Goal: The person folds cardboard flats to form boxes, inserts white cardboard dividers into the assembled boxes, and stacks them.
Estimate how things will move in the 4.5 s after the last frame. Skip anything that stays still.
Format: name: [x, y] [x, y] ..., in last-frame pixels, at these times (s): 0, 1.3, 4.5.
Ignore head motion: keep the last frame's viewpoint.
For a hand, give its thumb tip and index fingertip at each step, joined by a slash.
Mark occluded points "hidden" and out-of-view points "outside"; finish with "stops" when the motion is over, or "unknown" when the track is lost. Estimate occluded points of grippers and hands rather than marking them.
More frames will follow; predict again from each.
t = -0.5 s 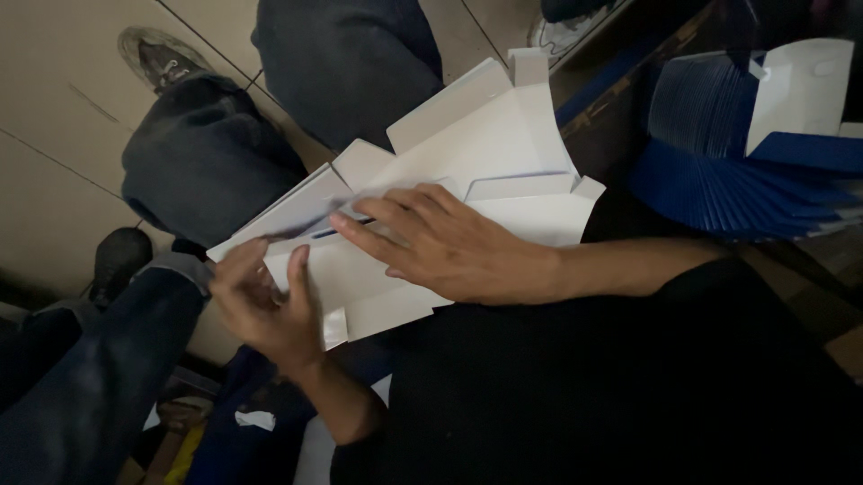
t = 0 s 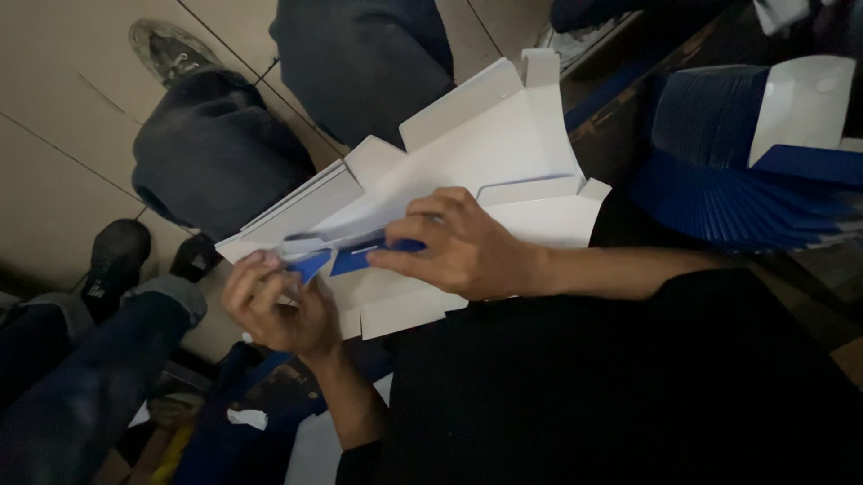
white and blue cardboard box flat: [431, 269] [433, 298] [403, 300]
left hand: [302, 257]/[289, 276] [298, 342]/[296, 335] outside
right hand: [401, 263]/[371, 260] [399, 310]/[356, 297] [95, 116]/[64, 63]

